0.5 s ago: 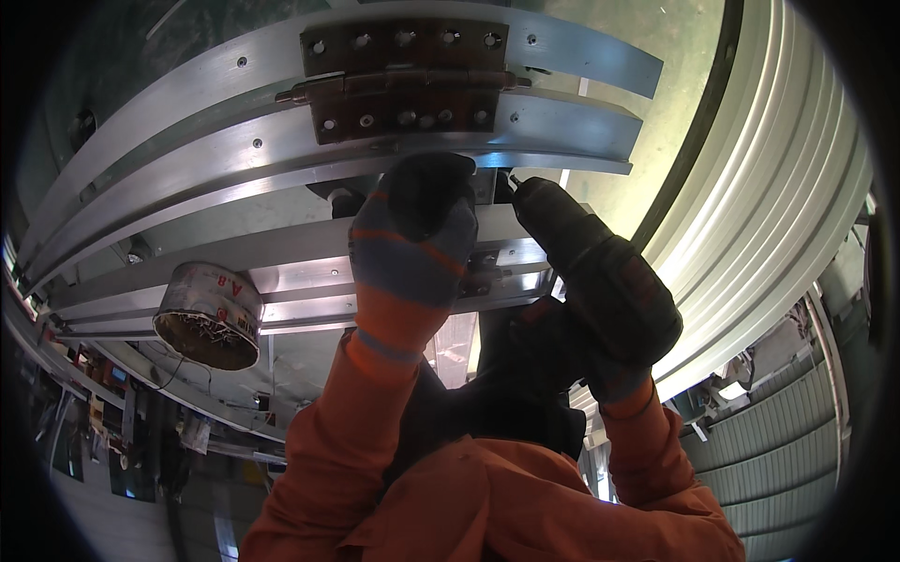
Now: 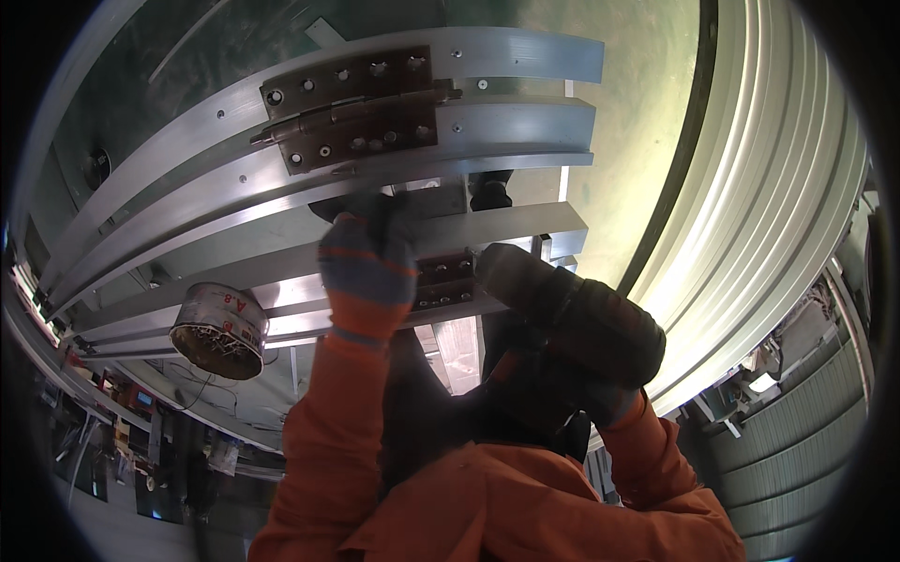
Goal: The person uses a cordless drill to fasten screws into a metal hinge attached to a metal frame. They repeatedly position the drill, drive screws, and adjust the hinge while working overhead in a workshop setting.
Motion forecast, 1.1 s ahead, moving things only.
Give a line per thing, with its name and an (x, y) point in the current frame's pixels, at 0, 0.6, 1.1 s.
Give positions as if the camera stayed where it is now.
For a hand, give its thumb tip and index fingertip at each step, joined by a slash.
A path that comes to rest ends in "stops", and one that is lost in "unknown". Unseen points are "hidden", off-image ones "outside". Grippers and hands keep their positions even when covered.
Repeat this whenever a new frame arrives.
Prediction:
black and red cordless drill: (579, 322) (604, 350) (652, 287)
left hand: (401, 228)/(396, 206) (315, 167)/(301, 144) (583, 205)/(604, 158)
right hand: (549, 368)/(548, 332) (565, 367)/(570, 333) (629, 304)/(629, 285)

